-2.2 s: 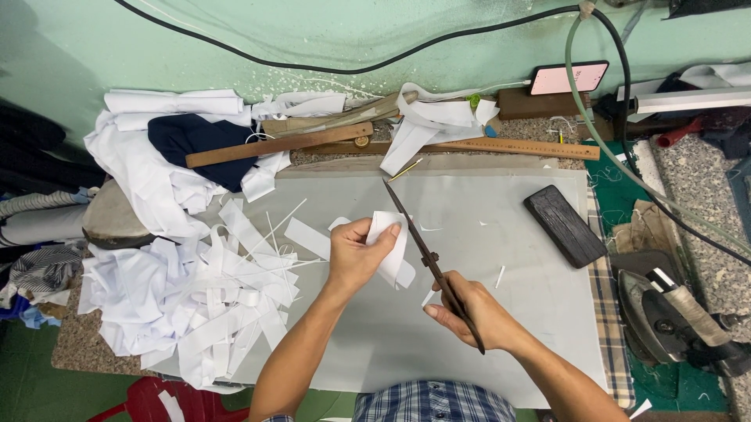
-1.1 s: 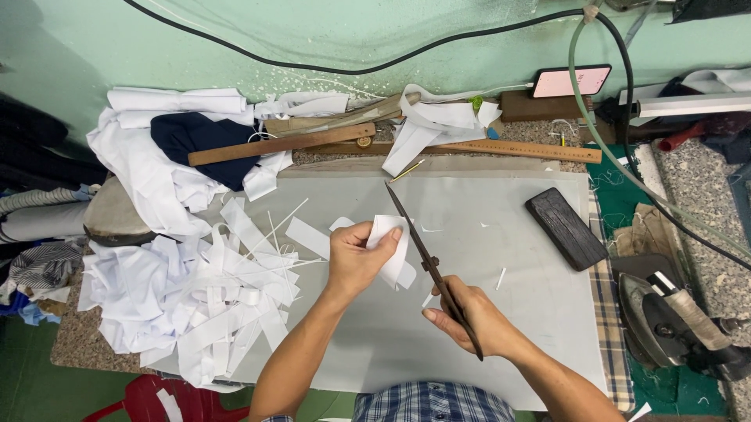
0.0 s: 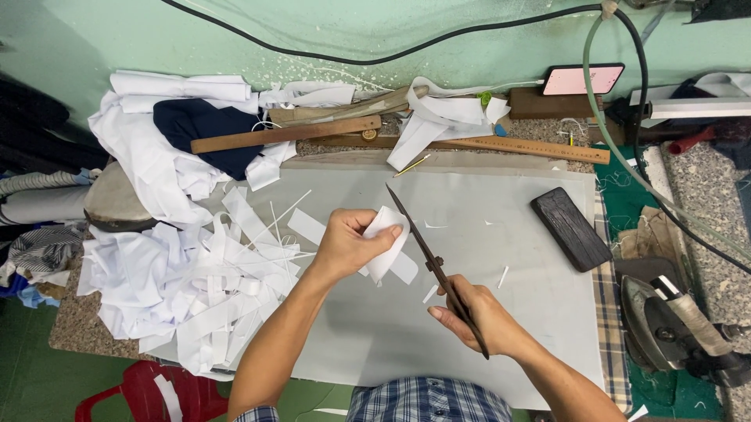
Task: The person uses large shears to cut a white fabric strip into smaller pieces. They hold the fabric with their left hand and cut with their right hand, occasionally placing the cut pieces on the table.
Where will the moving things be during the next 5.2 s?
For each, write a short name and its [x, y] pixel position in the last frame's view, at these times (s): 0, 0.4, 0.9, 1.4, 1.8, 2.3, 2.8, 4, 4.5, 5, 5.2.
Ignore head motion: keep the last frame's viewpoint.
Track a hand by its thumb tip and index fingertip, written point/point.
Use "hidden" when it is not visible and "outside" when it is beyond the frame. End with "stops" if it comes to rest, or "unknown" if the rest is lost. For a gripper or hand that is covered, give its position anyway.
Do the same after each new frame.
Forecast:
large dark tailor's shears: [434, 265] [433, 267] [429, 270] [427, 271] [425, 271] [425, 271] [494, 243] [502, 245] [443, 385] [406, 379] [407, 378]
white fabric strip with rounded corners: [387, 240] [380, 239] [372, 239] [367, 241] [365, 241] [364, 241] [371, 264] [349, 296] stops
left hand: [398, 229]/[359, 243] [393, 230]/[362, 243] [389, 232]/[357, 242] [384, 235]/[374, 245] [383, 235]/[374, 245] [382, 234]/[364, 244] [326, 255]/[341, 255] [401, 328]/[399, 300] [390, 321]/[395, 298] stops
right hand: [434, 312]/[441, 297] [432, 313]/[440, 301] [430, 315]/[438, 305] [427, 316]/[436, 307] [427, 316]/[436, 307] [428, 315]/[437, 306] [480, 278]/[507, 260] [521, 295]/[522, 264] outside/[438, 418] [395, 412]/[393, 414] [394, 411]/[395, 416]

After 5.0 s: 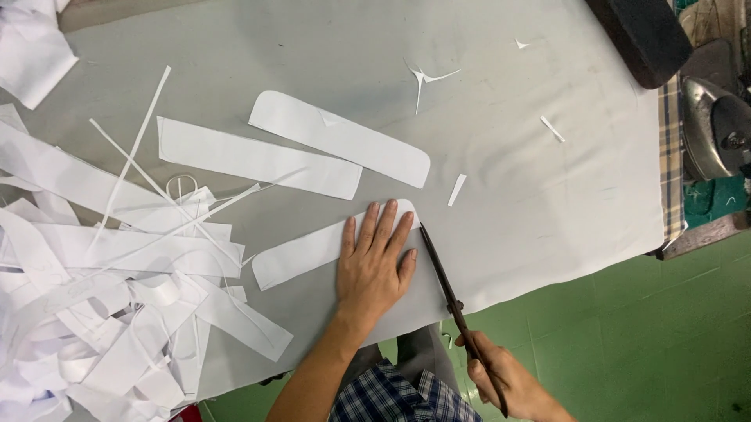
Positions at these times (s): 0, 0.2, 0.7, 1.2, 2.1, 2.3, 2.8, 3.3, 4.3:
large dark tailor's shears: [455, 307] [452, 302] [452, 305] [452, 305] [500, 282] [499, 282] [543, 286] [521, 299] [475, 311]
white fabric strip with rounded corners: [336, 243] [334, 243] [334, 244] [336, 244] [336, 244] [343, 231] [344, 269] [371, 278] [365, 275]
left hand: [414, 248]/[411, 213] [413, 249]/[410, 212] [414, 249]/[410, 212] [415, 249]/[411, 213] [397, 254]/[390, 236] [339, 256]/[307, 214] [347, 278]/[366, 252] [442, 259]/[429, 229] [433, 257]/[425, 220]
right hand: [470, 361]/[451, 349] [462, 356]/[449, 345] [457, 357]/[449, 350] [457, 358]/[451, 353] [494, 335]/[487, 324] [494, 342]/[482, 334] [549, 369]/[524, 324] [527, 361]/[519, 341] [494, 368]/[476, 358]

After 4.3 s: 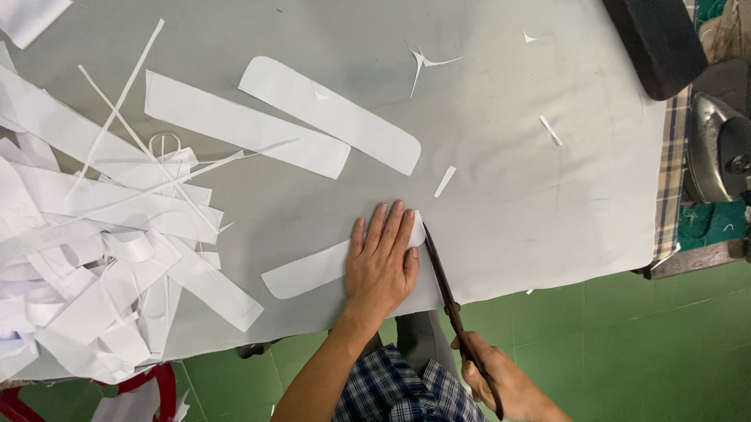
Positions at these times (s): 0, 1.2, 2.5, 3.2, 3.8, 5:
large dark tailor's shears: [452, 308] [448, 306] [450, 304] [505, 271] [623, 201] [500, 376]
white fabric strip with rounded corners: [344, 258] [344, 259] [344, 259] [342, 258] [470, 305] outside
left hand: [415, 248]/[411, 210] [415, 249]/[412, 211] [415, 249]/[411, 210] [397, 242]/[370, 229] [483, 373]/[463, 408] outside/[460, 391]
right hand: [462, 366]/[447, 355] [450, 360]/[443, 351] [449, 355]/[448, 352] [480, 327]/[491, 311] [500, 326]/[540, 276] outside/[477, 405]

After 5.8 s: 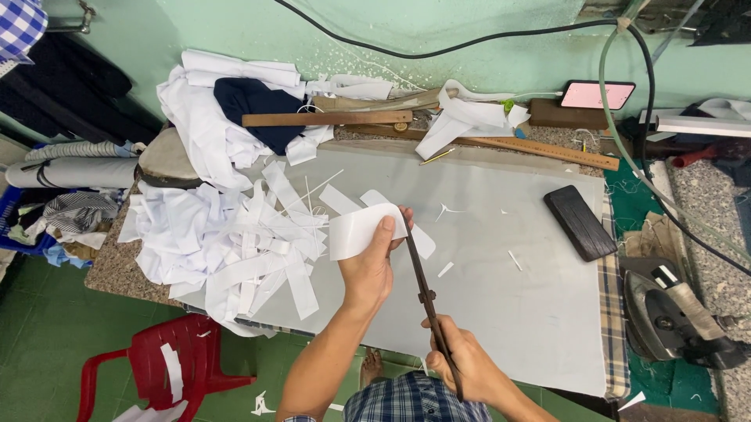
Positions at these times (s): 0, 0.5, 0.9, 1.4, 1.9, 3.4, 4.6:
large dark tailor's shears: [426, 297] [427, 297] [428, 297] [427, 296] [427, 298] [431, 284] [430, 279]
white fabric strip with rounded corners: [364, 230] [365, 231] [364, 231] [363, 232] [364, 236] [376, 246] [374, 244]
left hand: [390, 218]/[393, 212] [389, 219]/[393, 212] [388, 219]/[392, 212] [388, 220]/[391, 213] [390, 224]/[394, 216] [404, 235]/[406, 224] [403, 232]/[404, 219]
right hand: [429, 351]/[421, 330] [428, 349]/[421, 333] [429, 349]/[423, 334] [430, 349]/[424, 333] [431, 353]/[422, 333] [429, 336]/[427, 319] [429, 330]/[426, 315]

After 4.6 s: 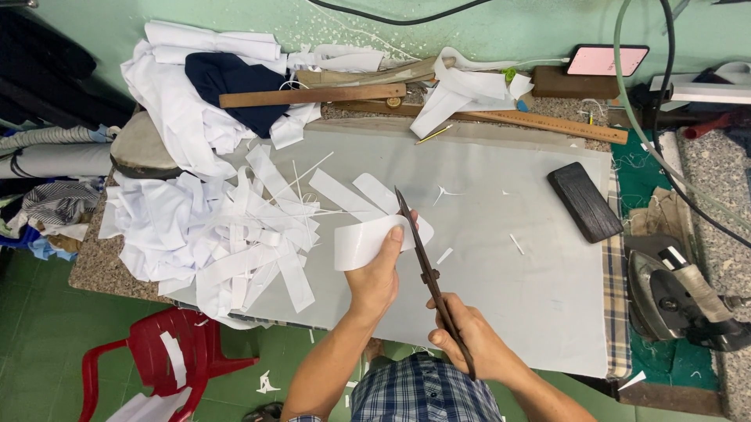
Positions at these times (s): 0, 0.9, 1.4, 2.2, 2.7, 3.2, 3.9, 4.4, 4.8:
large dark tailor's shears: [429, 277] [435, 283] [435, 283] [532, 252] [518, 234] [510, 219] [521, 239] [519, 241] [466, 237]
white fabric strip with rounded corners: [368, 241] [376, 244] [377, 247] [387, 235] [398, 251] [383, 151] [325, 66] stops
white fabric strip with rounded corners: [393, 207] [393, 207] [393, 207] [393, 207] [391, 229] [396, 149] [356, 58] stops
white fabric strip with square ends: [351, 202] [351, 202] [351, 202] [351, 202] [351, 202] [351, 202] [349, 210] [442, 245] [397, 251]
left hand: [400, 230]/[400, 215] [401, 237]/[395, 225] [406, 235]/[410, 223] [362, 200]/[375, 186] [392, 254]/[404, 227] [352, 129]/[355, 125] [361, 239]/[370, 215] [441, 242]/[428, 251] [393, 224]/[397, 233]
right hand: [430, 333]/[426, 313] [442, 340]/[429, 316] [438, 342]/[432, 318] [518, 284]/[538, 271] [512, 277]/[524, 251] [478, 239]/[503, 223] [514, 288]/[527, 256] [496, 290]/[500, 268] [440, 286]/[456, 261]

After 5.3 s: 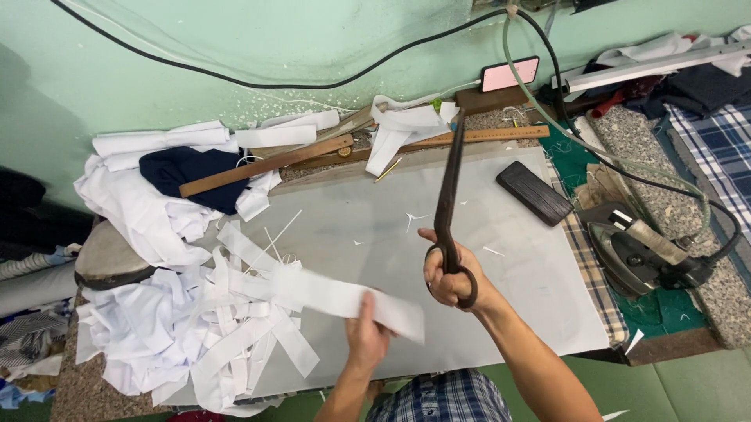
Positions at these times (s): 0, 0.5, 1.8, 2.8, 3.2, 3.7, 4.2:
large dark tailor's shears: [445, 217] [428, 242] [396, 307] stops
white fabric strip with square ends: [346, 300] [343, 307] [325, 271] stops
left hand: [368, 296]/[380, 296] [381, 295]/[382, 307] [340, 255]/[343, 245] [346, 250]/[354, 242] stops
right hand: [445, 292]/[419, 234] [408, 319]/[408, 275] [407, 357]/[397, 342] stops

